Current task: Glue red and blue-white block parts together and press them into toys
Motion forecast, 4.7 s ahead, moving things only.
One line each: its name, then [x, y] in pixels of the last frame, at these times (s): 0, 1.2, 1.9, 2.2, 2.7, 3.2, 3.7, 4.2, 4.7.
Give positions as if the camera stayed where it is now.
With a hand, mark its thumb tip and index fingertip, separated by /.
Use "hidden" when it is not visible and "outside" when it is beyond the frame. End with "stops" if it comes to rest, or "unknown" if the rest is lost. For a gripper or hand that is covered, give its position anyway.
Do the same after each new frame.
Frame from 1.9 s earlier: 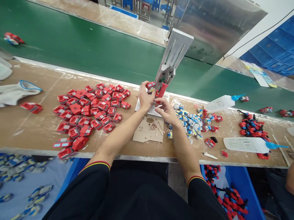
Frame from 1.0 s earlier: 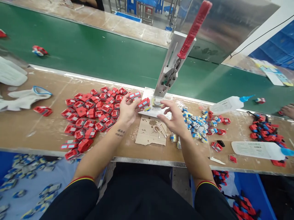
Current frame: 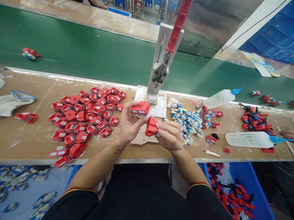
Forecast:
red press lever handle: [179, 26] [181, 22] [161, 93] [161, 90] [157, 95] [155, 93] stops
assembled red and blue-white toy: [152, 126] hidden hidden [202, 91] stops
assembled red and blue-white toy: [141, 109] [153, 94] [153, 95] [153, 94] [154, 95] [151, 94] stops
left hand: [147, 118]/[137, 104] [156, 100]/[153, 91] [156, 100]/[155, 90] [156, 99]/[155, 90] [156, 100]/[155, 91] [155, 100]/[156, 91] [113, 91]/[111, 83] [118, 109]/[118, 104] [122, 102]/[125, 101]
right hand: [152, 134]/[155, 130] [158, 57]/[171, 26] [167, 93]/[165, 86] [162, 97]/[167, 96] [152, 103]/[160, 100] [147, 101]/[151, 98] [178, 107]/[176, 107] [173, 112]/[170, 115] [155, 135]/[153, 133]

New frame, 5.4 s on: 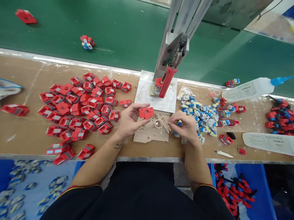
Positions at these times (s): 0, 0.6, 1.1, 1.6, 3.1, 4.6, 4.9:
red block toy shell: [147, 113] [137, 110] [151, 122] [152, 125] [150, 119] [145, 114] [145, 115]
cotton swab: [166, 123] [175, 119] [169, 119] [158, 121] [160, 120] hidden hidden
left hand: [151, 120]/[145, 108] [131, 100]/[135, 102] [160, 127]/[154, 116] [159, 129]/[156, 120] [157, 122]/[155, 115] [151, 120]/[148, 109] [151, 121]/[150, 107]
right hand: [167, 121]/[169, 124] [182, 117]/[187, 119] [175, 118]/[180, 119] [163, 120]/[168, 121] [165, 118]/[169, 121] [188, 104]/[192, 104] [199, 103]/[200, 99]

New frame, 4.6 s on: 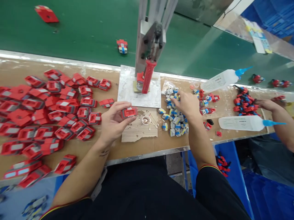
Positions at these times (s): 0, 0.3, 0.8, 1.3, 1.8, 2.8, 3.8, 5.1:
assembled red and blue-white toy: [140, 79] [140, 79] [140, 79] [140, 79] [140, 79] [140, 79] [145, 79] [203, 94]
red block toy shell: [129, 112] [127, 114] [128, 119] [125, 118] [129, 119] [133, 93] hidden [130, 74]
blue-white block part: hidden [184, 95] [157, 115] [157, 115] [146, 119] [135, 96] hidden [129, 79]
left hand: [137, 118]/[132, 107] [137, 119]/[134, 105] [140, 126]/[135, 106] [137, 128]/[133, 112] [132, 124]/[140, 110] [134, 103]/[141, 94] [132, 100]/[142, 92] [140, 85]/[134, 69]
right hand: [172, 98]/[176, 97] [181, 96]/[182, 92] [162, 113]/[156, 107] [157, 121]/[158, 107] [143, 128]/[146, 117] [142, 106]/[141, 92] [149, 82]/[152, 75] [197, 91]/[187, 84]

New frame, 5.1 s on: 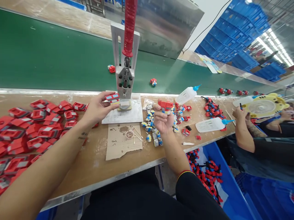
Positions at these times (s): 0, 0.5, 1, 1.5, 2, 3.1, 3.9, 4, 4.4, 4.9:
red press lever handle: [130, 26] [130, 26] [130, 26] [134, 80] [128, 100] stops
assembled red and blue-white toy: [165, 106] [142, 85] [164, 94] stops
red block toy shell: [111, 98] [112, 96] [122, 97] [124, 99] stops
red block toy shell: [89, 124] [89, 124] [89, 124] [89, 124] [89, 124] [89, 124] [92, 125] [94, 125] [100, 120] [103, 120]
left hand: [121, 105]/[116, 93] [120, 104]/[115, 92] [126, 104]/[124, 94] [127, 105]/[126, 96] [127, 105]/[127, 95] [127, 106]/[128, 95] [95, 124]/[94, 118] [95, 128]/[94, 125] [109, 123]/[99, 115] [111, 126]/[104, 114]
right hand: [164, 105]/[157, 100] [143, 88]/[141, 84] [147, 61]/[146, 49] [120, 80]/[121, 60] [125, 100]/[128, 89] [116, 112]/[130, 108] [136, 133]/[139, 132] [134, 139]/[134, 134] [131, 134]/[130, 137] [127, 135]/[128, 136]

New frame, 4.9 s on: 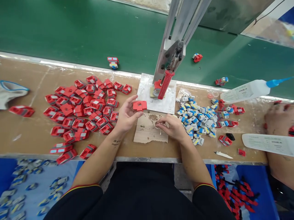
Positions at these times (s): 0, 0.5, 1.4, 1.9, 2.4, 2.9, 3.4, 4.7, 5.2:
red press lever handle: [165, 84] [165, 84] [165, 84] [165, 84] [165, 83] [165, 84] hidden outside outside
red block toy shell: [158, 85] [158, 85] [158, 85] [158, 85] [157, 85] [157, 85] [143, 78] [138, 80] [149, 82]
cotton swab: [160, 124] [168, 122] [160, 122] hidden hidden hidden hidden hidden hidden
red block toy shell: [140, 106] [142, 111] [133, 111] hidden hidden hidden hidden [130, 110] [130, 110]
left hand: [144, 112]/[138, 97] [148, 118]/[140, 108] [132, 100]/[132, 106] [137, 109]/[136, 106] [157, 91]/[160, 84] [160, 92]/[161, 81] [150, 79]/[145, 75] [145, 85]/[140, 79] [155, 87]/[150, 79]
right hand: [155, 124]/[156, 125] [167, 120]/[172, 123] [158, 122]/[163, 123] [162, 124]/[166, 120] [155, 103]/[151, 93] [159, 108]/[156, 98] unknown

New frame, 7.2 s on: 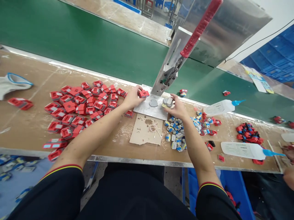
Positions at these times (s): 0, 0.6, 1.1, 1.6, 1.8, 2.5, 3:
red block toy shell: [144, 94] [140, 93] [137, 92] [136, 92] [137, 93] [137, 94] [138, 96]
left hand: [144, 100]/[143, 92] [144, 98]/[139, 91] [141, 98]/[136, 90] [141, 98]/[135, 90] [141, 98]/[136, 90] [141, 99]/[137, 92] [142, 101]/[138, 93]
right hand: [164, 109]/[168, 95] [150, 105]/[151, 101] [151, 105]/[150, 94] [154, 107]/[149, 97] [152, 107]/[149, 100] stops

